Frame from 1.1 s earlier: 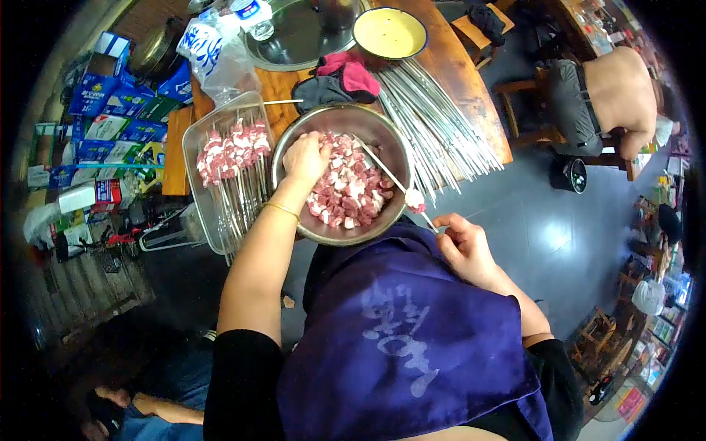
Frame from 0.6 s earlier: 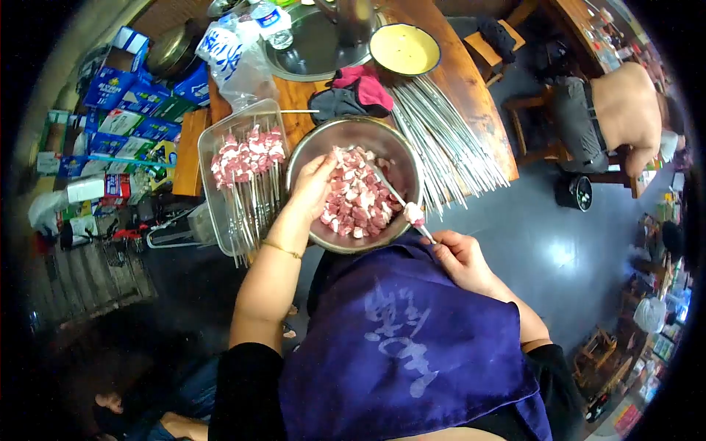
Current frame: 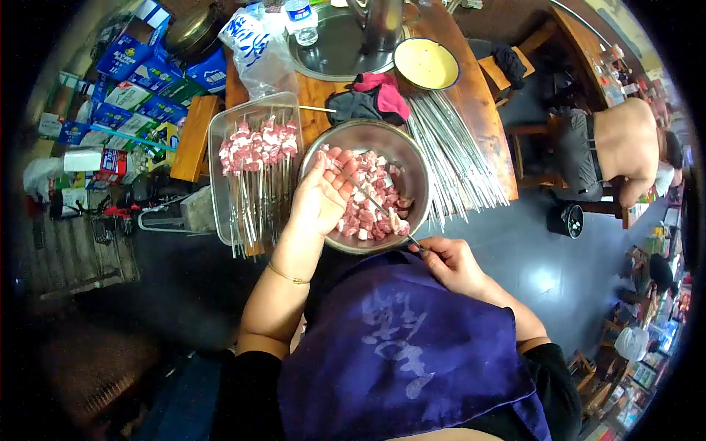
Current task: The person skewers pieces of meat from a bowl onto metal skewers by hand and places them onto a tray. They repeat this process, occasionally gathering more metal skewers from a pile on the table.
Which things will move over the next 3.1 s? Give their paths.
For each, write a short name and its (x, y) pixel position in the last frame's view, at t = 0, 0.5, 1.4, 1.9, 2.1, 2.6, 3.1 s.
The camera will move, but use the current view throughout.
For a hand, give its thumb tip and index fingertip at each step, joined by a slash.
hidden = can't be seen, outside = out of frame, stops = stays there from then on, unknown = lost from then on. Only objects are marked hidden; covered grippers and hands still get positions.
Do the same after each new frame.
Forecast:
metal skewer with meat: (395, 222) (398, 219) (400, 224) (404, 219) (407, 212) (413, 200) (461, 151)
piece of raw meat: (328, 161) (346, 157) (346, 168) (376, 182) (386, 189) (394, 178) (454, 110)
left hand: (317, 156)/(336, 151) (342, 160)/(355, 158) (327, 154)/(342, 159) (361, 169)/(380, 173) (364, 172)/(383, 174) (358, 198)/(346, 160) (368, 209)/(360, 193)
right hand: (426, 253)/(415, 246) (426, 255)/(416, 248) (428, 260)/(418, 252) (426, 251)/(416, 244) (425, 239)/(413, 236) (428, 224)/(414, 221) (458, 187)/(446, 180)

